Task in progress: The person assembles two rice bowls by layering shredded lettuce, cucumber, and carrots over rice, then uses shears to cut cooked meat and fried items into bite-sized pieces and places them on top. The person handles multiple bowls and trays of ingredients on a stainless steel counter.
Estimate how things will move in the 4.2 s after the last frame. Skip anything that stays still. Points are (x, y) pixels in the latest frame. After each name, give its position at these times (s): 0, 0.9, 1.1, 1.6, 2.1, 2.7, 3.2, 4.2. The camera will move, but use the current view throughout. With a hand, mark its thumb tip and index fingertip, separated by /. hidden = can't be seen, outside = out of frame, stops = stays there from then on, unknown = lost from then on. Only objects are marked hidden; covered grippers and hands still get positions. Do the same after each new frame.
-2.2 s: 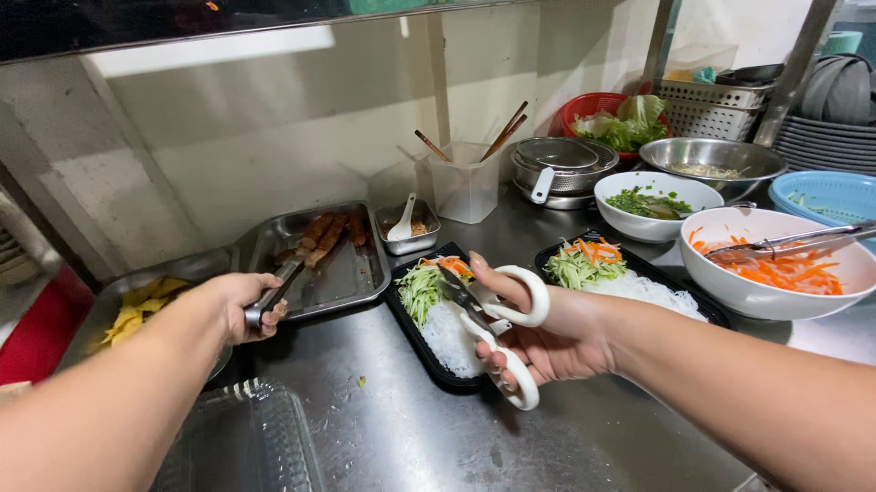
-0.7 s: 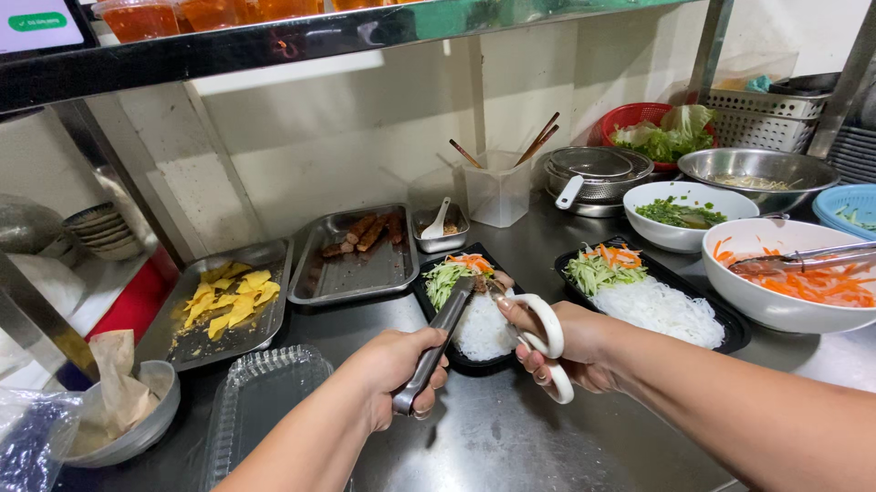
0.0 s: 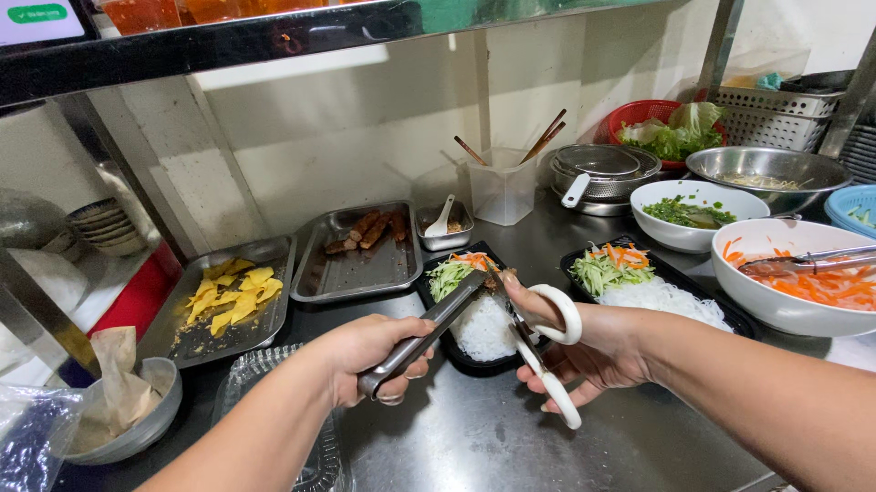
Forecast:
metal tongs: (427, 332) (434, 344) (434, 340) (409, 302) (323, 261) (333, 283) (447, 367) (445, 372)
white-handled kitchen shears: (531, 338) (528, 343) (525, 341) (543, 309) (533, 283) (536, 304) (549, 355) (558, 357)
piece of grilled sausage: hidden hidden hidden (333, 243) (345, 240) (357, 236) (502, 287) (500, 290)
left hand: (427, 324)/(423, 352) (439, 337)/(434, 368) (438, 342)/(425, 368) (413, 303)/(397, 336) (330, 253)/(330, 274) (334, 282)/(340, 305) (449, 355)/(453, 392) (447, 362)/(447, 396)
right hand: (514, 285)/(526, 356) (505, 301)/(516, 343) (505, 300)/(518, 342) (530, 243)/(538, 329) (531, 221)/(521, 290) (534, 247)/(522, 320) (529, 311)/(542, 380) (529, 326)/(548, 365)

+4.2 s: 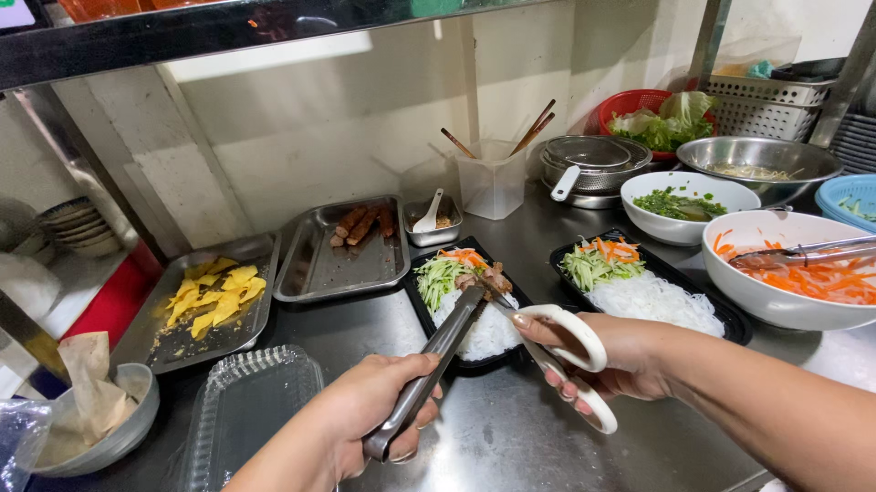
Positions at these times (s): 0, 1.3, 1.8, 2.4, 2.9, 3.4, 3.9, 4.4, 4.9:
metal tongs: (430, 366) (309, 286) outside outside outside (183, 266) (553, 295) (602, 326) (594, 322)
white-handled kitchen shears: (543, 348) (542, 297) (227, 361) outside outside (307, 247) (681, 306) (716, 349) (730, 353)
grilled meat patty: hidden hidden hidden hidden outside (197, 171) (631, 232) (677, 269) (670, 272)
left hand: (432, 357)/(432, 391) (313, 300)/(300, 333) outside outside outside (185, 258)/(196, 294) (552, 286)/(548, 320) (604, 316)/(602, 351) (597, 315)/(592, 350)
right hand: (514, 318)/(534, 357) (525, 257)/(535, 298) (199, 363)/(227, 382) outside outside (317, 186)/(319, 265) (692, 243)/(657, 322) (709, 296)/(704, 360) (719, 306)/(713, 346)

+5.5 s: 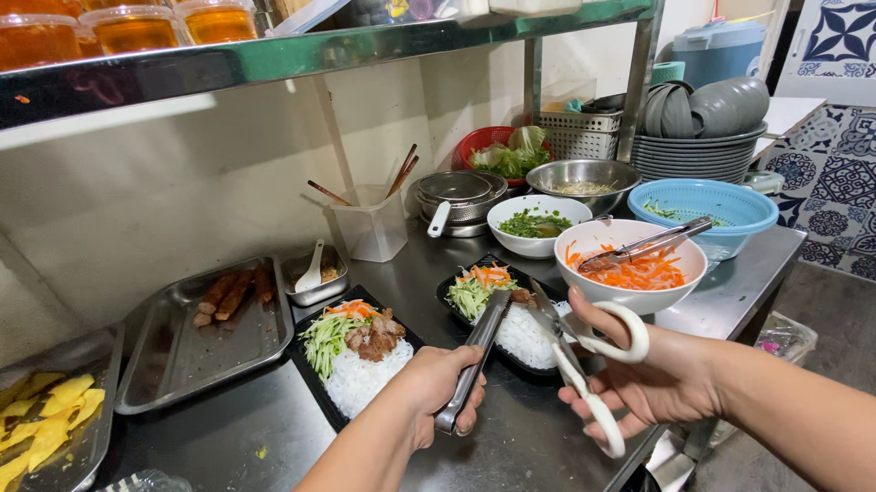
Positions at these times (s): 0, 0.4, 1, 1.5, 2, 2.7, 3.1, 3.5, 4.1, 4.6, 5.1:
metal tongs: (475, 355) (477, 355) (460, 310) outside hidden hidden hidden outside outside (72, 361) (64, 395)
white-handled kitchen shears: (575, 353) (559, 343) (562, 302) (129, 456) outside hidden outside (386, 332) (382, 332) (449, 316) (401, 300)
black tray of noodles and vegetables: (513, 321) (513, 321) (513, 321) (513, 321) (513, 321) (513, 321) (513, 321) (513, 321) (513, 321) (515, 313) (459, 319)
grilled meat patty: (519, 295) (517, 295) (529, 310) (529, 310) (529, 310) (529, 310) (529, 310) (529, 310) (529, 310) hidden hidden
left hand: (478, 349)/(478, 380) (482, 349)/(478, 381) (463, 336)/(432, 359) outside unknown
right hand: (574, 297)/(574, 369) (540, 297)/(551, 349) (568, 233)/(549, 306) outside outside outside outside (393, 370)/(366, 322) (402, 354)/(390, 303) (466, 322)/(450, 288) (404, 305)/(398, 275)

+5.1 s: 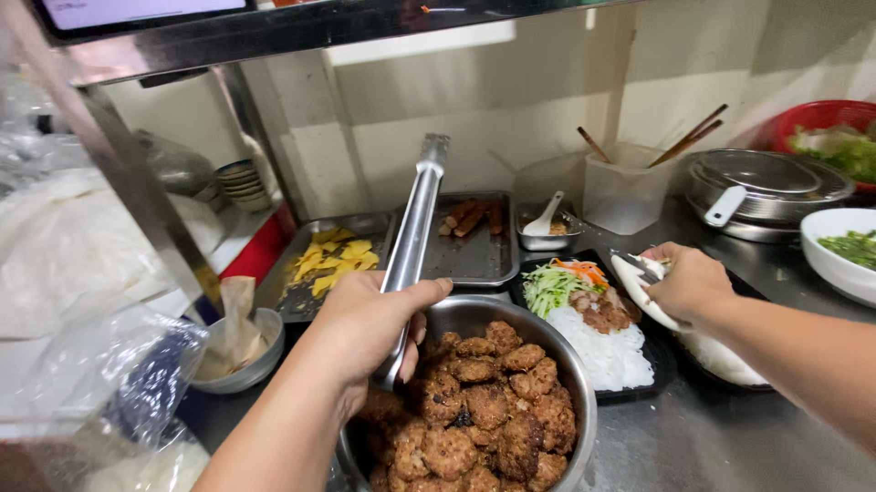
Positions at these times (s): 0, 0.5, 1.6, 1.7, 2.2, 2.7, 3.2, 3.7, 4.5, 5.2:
metal tongs: (411, 253) (335, 460) (365, 409) (374, 371) (676, 326) (703, 362) (712, 369) (710, 358) (702, 363) (688, 342)
white-handled kitchen shears: (641, 284) (627, 258) (654, 279) (667, 278) (838, 337) (865, 373) (865, 386) outside outside outside
black tray of noodles and vegetables: (712, 335) (737, 332) stops
grilled meat patty: hidden hidden (492, 268) (502, 233) (688, 238) (737, 289) (756, 308) (758, 291) (748, 293) (740, 302)
left hand: (445, 280)/(425, 307) (333, 439)/outside (373, 372)/(353, 481) (392, 334)/(378, 444) (678, 303)/(685, 340) (701, 343)/(705, 393) (711, 351)/(717, 399) (705, 340)/(712, 389) (696, 346)/(702, 392) (694, 346)/(645, 367)
right hand: (643, 291)/(648, 257) (612, 276)/(619, 256) (643, 288)/(636, 290) (658, 283)/(647, 289) (854, 279)/(811, 349) (858, 300)/(836, 395) (833, 336)/(843, 378) (873, 299)/(858, 401) (869, 304)/(864, 406) (858, 301)/outside

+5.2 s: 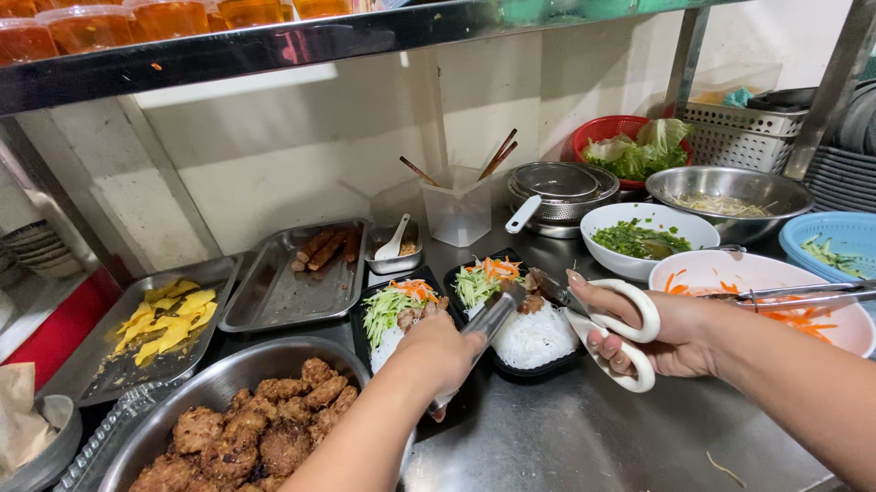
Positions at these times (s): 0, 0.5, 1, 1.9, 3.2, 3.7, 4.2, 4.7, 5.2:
metal tongs: (479, 335) (402, 300) (374, 324) (370, 317) outside outside (145, 400) (150, 384) (142, 354)
white-handled kitchen shears: (595, 321) (603, 308) (587, 288) (622, 283) (391, 312) (385, 329) (399, 336) (401, 330) (444, 315)
grilled meat patty: hidden hidden hidden hidden hidden hidden (276, 399) (290, 390) (326, 260)
left hand: (481, 338)/(452, 364) (411, 285)/(380, 334) (378, 314)/(362, 373) (374, 304)/(358, 366) (74, 477)/outside outside (106, 443)/(85, 395) (100, 410)/(83, 377) (103, 369)/(108, 407)
right hand: (572, 279)/(590, 327) (570, 278)/(598, 321) (574, 308)/(609, 296) (613, 307)/(636, 276) (354, 311)/(381, 338) (354, 334)/(379, 354) (375, 354)/(406, 358) (373, 335)/(385, 347) (446, 280)/(436, 330)

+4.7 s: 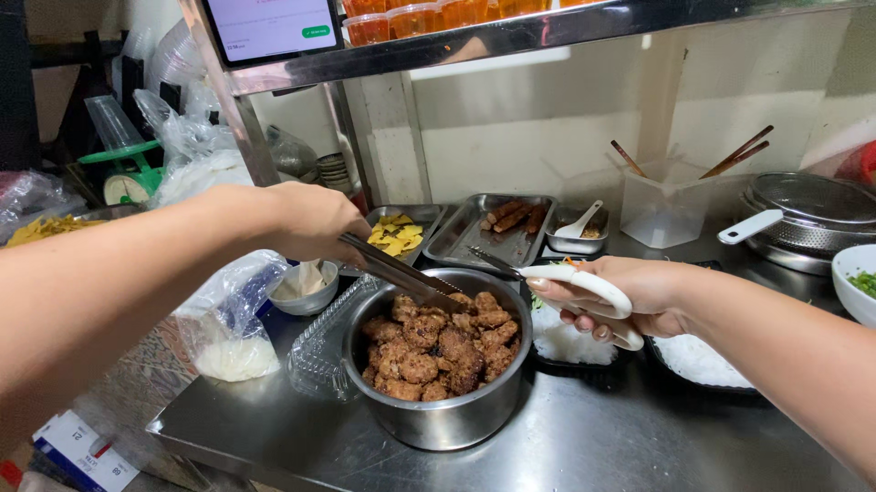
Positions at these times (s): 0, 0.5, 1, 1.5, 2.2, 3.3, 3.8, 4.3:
metal tongs: (383, 267) (390, 242) (643, 349) (644, 364) (628, 372) (636, 373) (644, 342) (632, 332)
white-handled kitchen shears: (558, 290) (603, 289) (784, 367) (809, 413) (788, 404) (823, 416) (845, 371) (798, 359)
grilled meat patty: (461, 303) (516, 212) (723, 271) (731, 317) (710, 307) (722, 325) stops
left hand: (360, 269)/(353, 249) (372, 241)/(365, 267) (636, 333)/(641, 379) (638, 349)/(630, 393) (619, 360)/(618, 401) (633, 377)/(608, 410) (641, 362)/(594, 368) (629, 352)/(586, 356)
right hand: (534, 284)/(540, 301) (614, 258)/(590, 301) (816, 306)/(757, 378) (787, 355)/(785, 426) (802, 346)/(758, 422) (799, 361)/(802, 403) (830, 318)/(832, 362) (783, 305)/(787, 353)

